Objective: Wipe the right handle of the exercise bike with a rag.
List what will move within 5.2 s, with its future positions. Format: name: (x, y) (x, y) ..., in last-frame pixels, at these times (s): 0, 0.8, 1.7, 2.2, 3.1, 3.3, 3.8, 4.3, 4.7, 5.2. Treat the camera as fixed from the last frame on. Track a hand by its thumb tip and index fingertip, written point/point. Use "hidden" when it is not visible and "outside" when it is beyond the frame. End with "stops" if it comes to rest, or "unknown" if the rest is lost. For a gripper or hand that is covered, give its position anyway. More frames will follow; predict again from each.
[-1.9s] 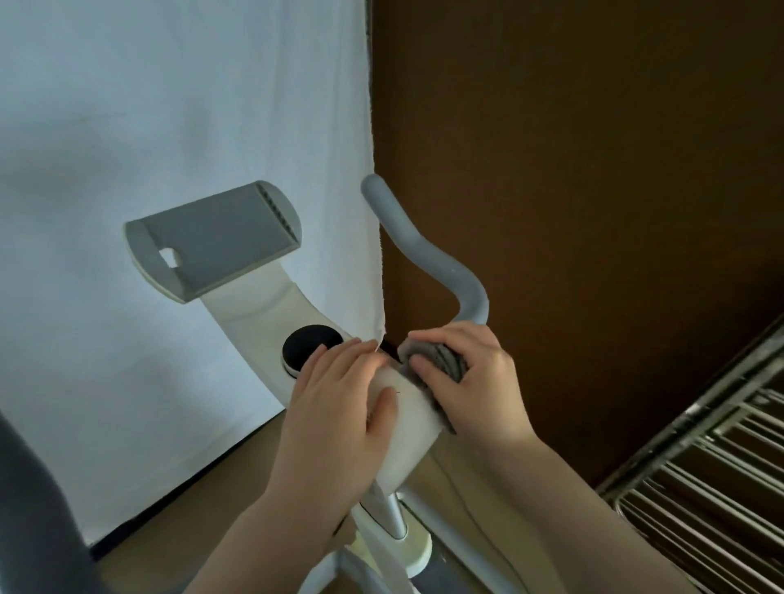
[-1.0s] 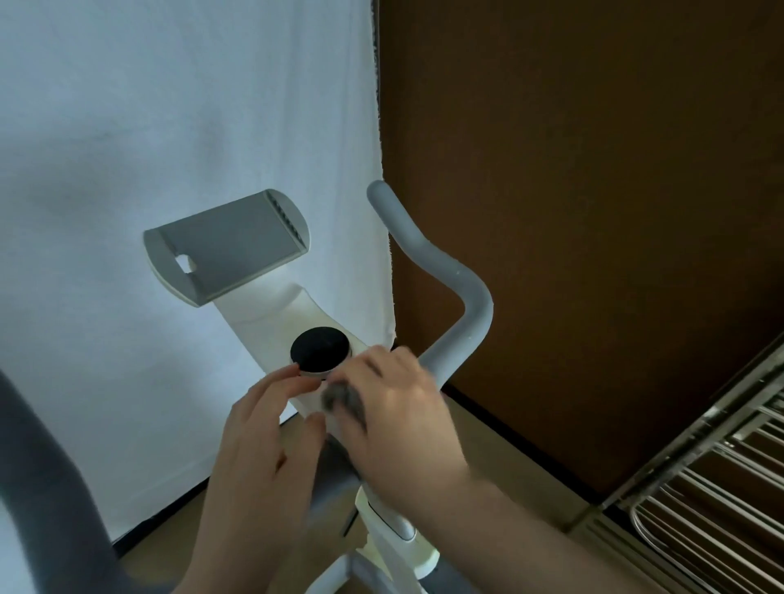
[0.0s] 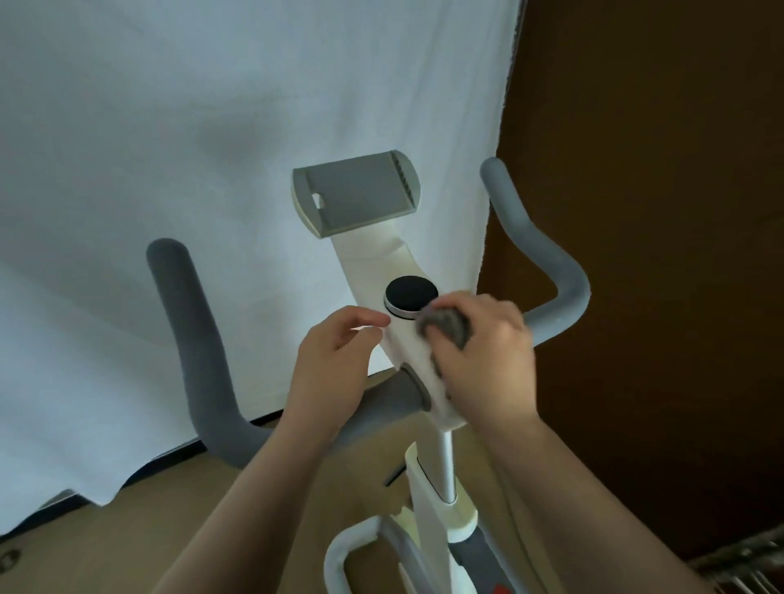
gray rag: (445, 325) (419, 274) (388, 378) (334, 388) (327, 404) (319, 406) (325, 397) (332, 395) (329, 399) (307, 407)
left hand: (369, 329)/(393, 320) (373, 323)/(395, 317) (352, 409)/(355, 390) (265, 413)/(258, 438) (243, 382)/(269, 399) (246, 382)/(272, 398) (234, 386)/(268, 390) (239, 394)/(270, 403) (247, 380)/(272, 393) (227, 387)/(262, 398)
right hand: (436, 327)/(432, 312) (408, 274)/(408, 262) (381, 374)/(379, 361) (328, 385)/(326, 371) (316, 398)/(314, 384) (309, 393)/(315, 378) (315, 392)/(322, 380) (321, 386)/(332, 370) (315, 392)/(324, 379) (296, 399)/(308, 383)

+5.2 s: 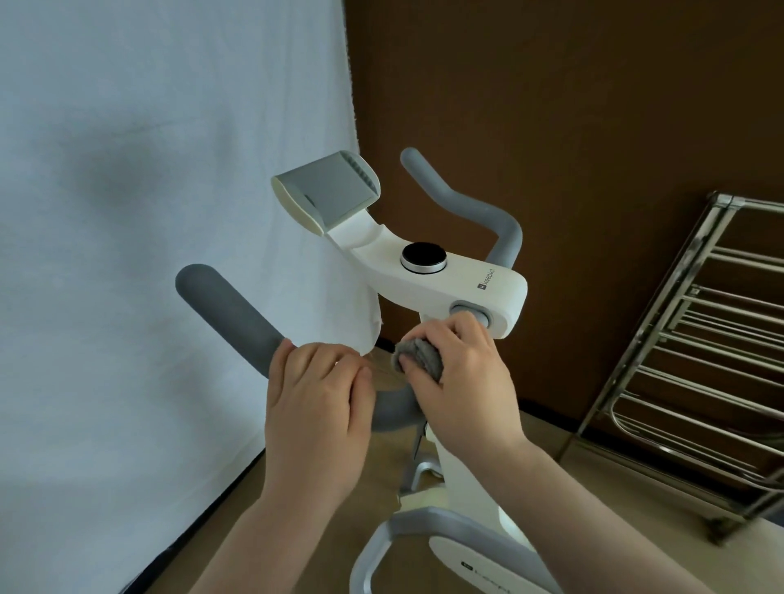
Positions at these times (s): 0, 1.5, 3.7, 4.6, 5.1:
gray rag: (419, 358) (425, 356) (384, 319) (400, 319) (398, 321)
left hand: (355, 367)/(364, 378) (374, 392)/(383, 392) (390, 278)/(418, 277) stops
right hand: (406, 357)/(408, 340) (411, 352)/(410, 340) (406, 309)/(424, 327) (405, 317)/(440, 314) (411, 315)/(438, 321)

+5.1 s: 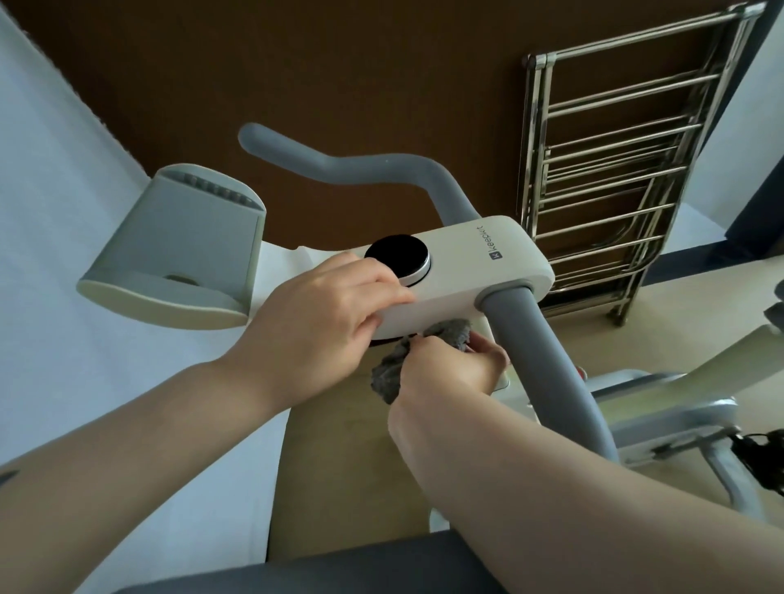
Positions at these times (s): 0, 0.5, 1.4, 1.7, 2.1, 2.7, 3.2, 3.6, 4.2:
gray rag: (405, 355) (402, 357) (390, 357) (393, 360) (387, 370) (389, 360) (393, 364) stops
left hand: (377, 314)/(410, 293) (376, 313)/(411, 292) (375, 316)/(414, 293) (373, 314)/(413, 291) (370, 311)/(411, 292) (362, 316)/(404, 294) (366, 325)/(406, 296) stops
right hand: (417, 339)/(454, 325) (420, 325)/(453, 316) (392, 330)/(436, 322) (412, 321)/(447, 318) (396, 339)/(434, 324) (395, 331)/(449, 321) (398, 294)/(441, 316) (399, 321)/(450, 316) (408, 318)/(444, 318)

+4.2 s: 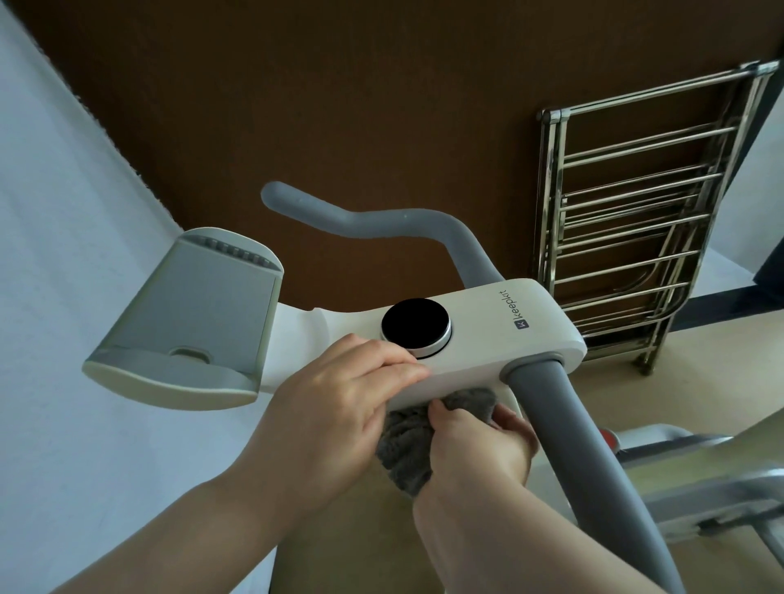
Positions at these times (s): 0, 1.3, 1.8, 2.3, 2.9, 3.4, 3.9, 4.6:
gray rag: (415, 437) (440, 439) (634, 445) (560, 392) (597, 381) (556, 313) (509, 313) (499, 319)
left hand: (378, 395)/(425, 366) (396, 385)/(435, 354) (515, 446)/(500, 403) (569, 451)/(551, 454) (643, 456)/(592, 414) (597, 364)/(558, 331) (546, 338)/(516, 352) (490, 393)/(507, 380)
right hand: (428, 388)/(466, 387) (424, 400)/(474, 358) (589, 380)/(599, 321) (545, 389)/(520, 354) (570, 373)/(546, 349) (534, 311)/(511, 293) (502, 326)/(477, 321) (498, 326)/(478, 321)

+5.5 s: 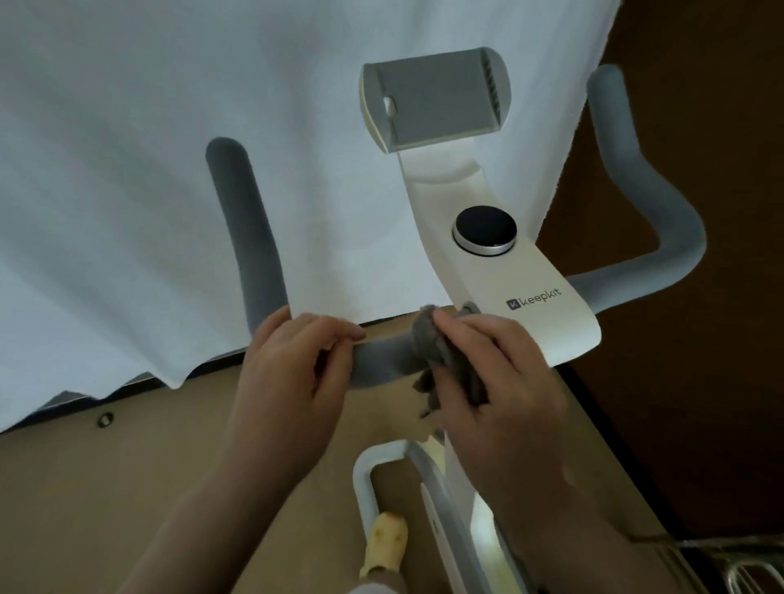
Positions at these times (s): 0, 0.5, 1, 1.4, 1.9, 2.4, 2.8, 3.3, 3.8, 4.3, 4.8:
gray rag: (442, 355) (440, 383) (451, 362) (307, 403) (435, 360) (470, 327) (595, 319) (622, 275) (547, 287) (546, 271) (554, 259)
left hand: (345, 341)/(367, 340) (338, 387)/(352, 336) (311, 388)/(341, 352) (290, 390)/(302, 330) (289, 372)/(298, 334) (338, 383)/(348, 362) (518, 354)/(533, 304) (577, 307)/(553, 286) (516, 273)/(550, 266) (482, 256)/(509, 253) (489, 264)/(516, 259)
right hand: (429, 362)/(435, 319) (421, 361)/(445, 335) (448, 336)/(485, 310) (300, 374)/(313, 341) (443, 338)/(473, 318) (480, 322)/(478, 298) (596, 312)/(597, 281) (619, 270)/(613, 253) (546, 301)/(544, 285) (532, 280)/(522, 272) (529, 261)/(533, 250)

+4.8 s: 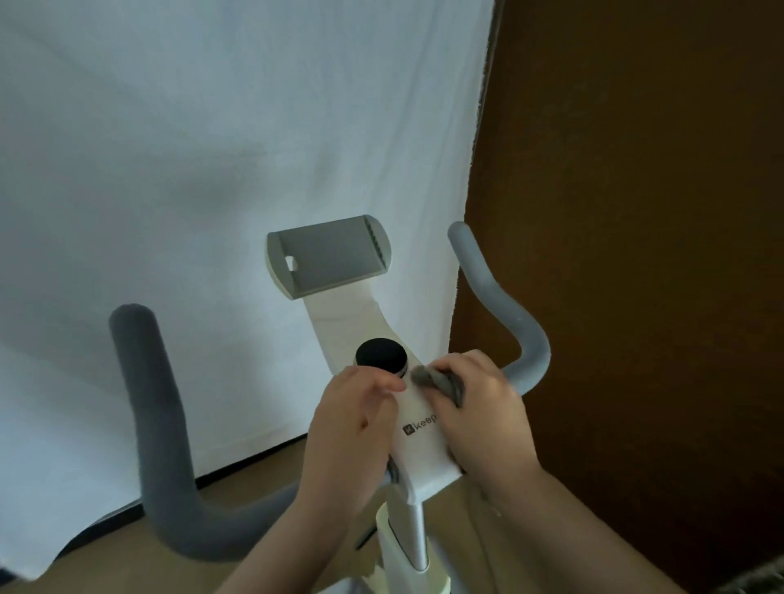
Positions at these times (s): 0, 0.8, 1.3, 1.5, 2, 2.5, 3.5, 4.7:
gray rag: (439, 383) (491, 379) (511, 414) (516, 424) (508, 415) (493, 408) (472, 393) (518, 405)
left hand: (386, 396)/(405, 390) (443, 394)/(447, 398) (439, 399)/(446, 397) (439, 398)/(447, 399) (442, 397)/(449, 398) (441, 397)/(447, 401) (440, 397)/(440, 391) (503, 369)/(501, 367)
right hand: (419, 387)/(421, 377) (481, 374)/(473, 365) (502, 403)/(509, 380) (522, 394)/(539, 380) (497, 386)/(502, 359) (485, 388)/(486, 363) (461, 382)/(455, 369) (514, 390)/(542, 376)

